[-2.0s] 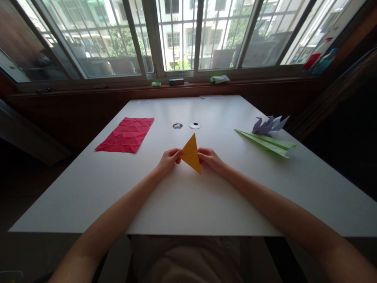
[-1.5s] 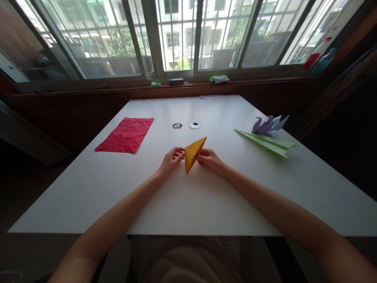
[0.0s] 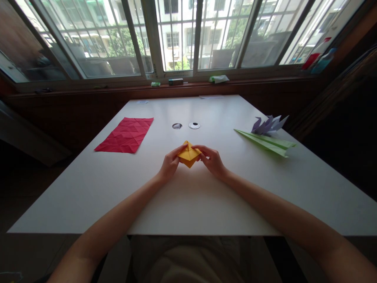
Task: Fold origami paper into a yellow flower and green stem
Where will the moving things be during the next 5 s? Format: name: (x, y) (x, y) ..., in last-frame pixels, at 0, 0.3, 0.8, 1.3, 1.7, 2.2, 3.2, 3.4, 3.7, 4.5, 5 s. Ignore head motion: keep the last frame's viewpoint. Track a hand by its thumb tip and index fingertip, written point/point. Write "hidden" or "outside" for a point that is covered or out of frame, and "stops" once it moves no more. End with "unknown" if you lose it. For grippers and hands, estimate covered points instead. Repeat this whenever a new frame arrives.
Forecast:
yellow origami paper: (189, 155) (190, 156) (189, 154) (189, 151) (188, 148) (188, 148) (191, 152) (193, 155) (194, 156) (194, 156) (192, 164)
left hand: (181, 157)/(187, 145) (183, 157)/(189, 149) (182, 154)/(188, 148) (186, 155)/(186, 150) (179, 150)/(178, 148) (177, 147)/(177, 149) (191, 160)/(192, 160) stops
right hand: (198, 153)/(192, 149) (201, 153)/(193, 150) (198, 153)/(193, 148) (196, 153)/(196, 145) (198, 149)/(198, 150) (200, 148)/(200, 150) (197, 153)/(195, 152) (196, 155)/(193, 152) (198, 152)/(195, 153) (201, 147)/(200, 154) (195, 155)/(197, 159)

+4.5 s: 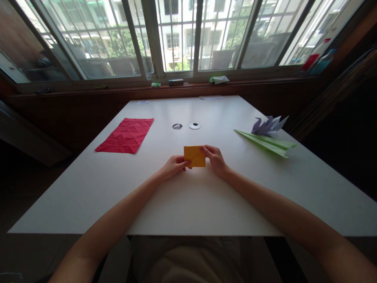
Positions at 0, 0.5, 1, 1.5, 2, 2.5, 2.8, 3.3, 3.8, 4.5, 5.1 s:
yellow origami paper: (194, 156) (192, 164) (189, 160) (189, 154) stops
left hand: (193, 162)/(195, 163) (192, 161)/(194, 162) (188, 155)/(187, 154) (183, 151)/(182, 149) (184, 154)/(185, 152) (187, 157)/(188, 153) (187, 157)/(188, 155) stops
right hand: (202, 147)/(200, 154) (196, 155)/(197, 159) (194, 157)/(194, 157) (197, 152)/(196, 153) (199, 154)/(195, 153) (196, 155)/(194, 155) (195, 156)/(193, 156) (194, 159)/(192, 159) stops

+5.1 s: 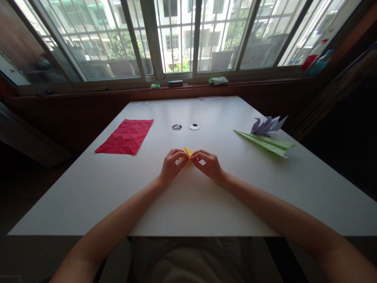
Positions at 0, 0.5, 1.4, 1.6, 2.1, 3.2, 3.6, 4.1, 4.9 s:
yellow origami paper: (188, 153) (188, 153) (187, 152) (187, 150) (185, 144) (194, 161) stops
left hand: (187, 159)/(189, 159) (188, 159)/(189, 159) (186, 158)/(187, 158) (186, 158)/(186, 158) (184, 155)/(184, 155) (187, 161)/(190, 160) (184, 160)/(186, 160) (187, 162)/(189, 159) (190, 168)/(186, 163)
right hand: (194, 160)/(191, 161) (194, 160)/(191, 161) (194, 159)/(192, 160) (194, 159)/(192, 160) (197, 155)/(195, 156) (201, 150)/(200, 149) (195, 155)/(193, 152) (193, 157)/(198, 155) (197, 153)/(197, 151)

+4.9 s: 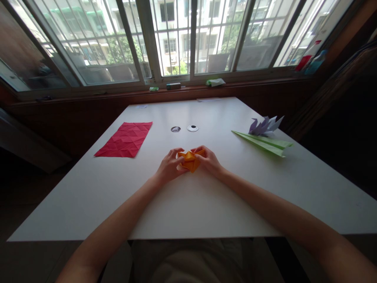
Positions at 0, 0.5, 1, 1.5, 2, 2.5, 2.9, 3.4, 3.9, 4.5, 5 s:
yellow origami paper: (190, 161) (191, 157) (189, 156) (185, 156) (185, 157) (185, 154) (185, 154) (186, 153) (185, 152) (185, 151) (184, 147)
left hand: (188, 169)/(185, 165) (184, 159)/(181, 157) (183, 157)/(168, 140) (186, 163)/(185, 156) (185, 161)/(187, 154) (183, 157)/(183, 152) (182, 155)/(181, 152) (177, 149)/(181, 153) (172, 148)/(178, 152) (169, 146)/(177, 150) (170, 146)/(176, 145)
right hand: (195, 155)/(195, 153) (200, 147)/(200, 150) (204, 144)/(204, 147) (203, 147)/(199, 149) (199, 152)/(196, 151) (198, 154)/(193, 148) (196, 157)/(192, 149) (196, 154)/(196, 150) (198, 147)/(196, 149) (203, 144)/(197, 147) (200, 147)/(197, 146)

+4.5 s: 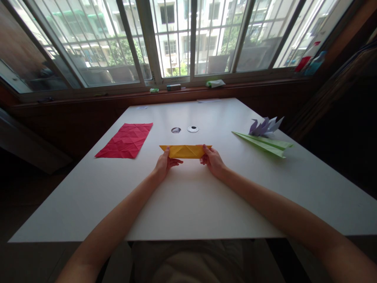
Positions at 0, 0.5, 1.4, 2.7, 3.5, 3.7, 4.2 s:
left hand: (170, 147)/(177, 150) (171, 147)/(176, 146) (184, 157)/(185, 153) (184, 156)/(184, 151) (180, 152)/(182, 148) (180, 153)/(182, 148) (181, 155)/(183, 153)
right hand: (203, 145)/(198, 148) (200, 148)/(197, 147) (195, 155)/(192, 150) stops

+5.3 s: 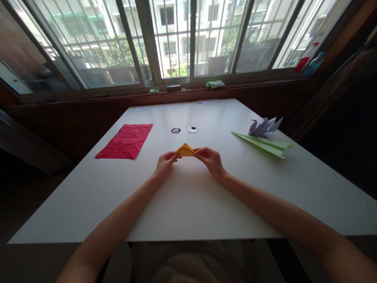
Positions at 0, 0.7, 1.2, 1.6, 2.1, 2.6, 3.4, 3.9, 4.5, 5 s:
yellow origami paper: (185, 151) (187, 154) (187, 157) (188, 159) (188, 156) (188, 157) (188, 161) (191, 163) (186, 163) (184, 163)
left hand: (180, 154)/(181, 153) (182, 156)/(183, 147) (182, 157)/(184, 151) (184, 159)/(185, 156) (185, 159)/(186, 155) (187, 161)/(190, 153) (190, 167)/(190, 152) (189, 164)/(192, 152) (184, 161)/(190, 153) (180, 159)/(188, 155)
right hand: (196, 155)/(196, 154) (195, 155)/(191, 151) (193, 158)/(192, 153) (191, 159)/(191, 159) (196, 155)/(196, 155) (194, 156)/(195, 156) (188, 165)/(189, 158) (192, 161)/(193, 155) (191, 159)/(186, 156) (191, 162)/(186, 159)

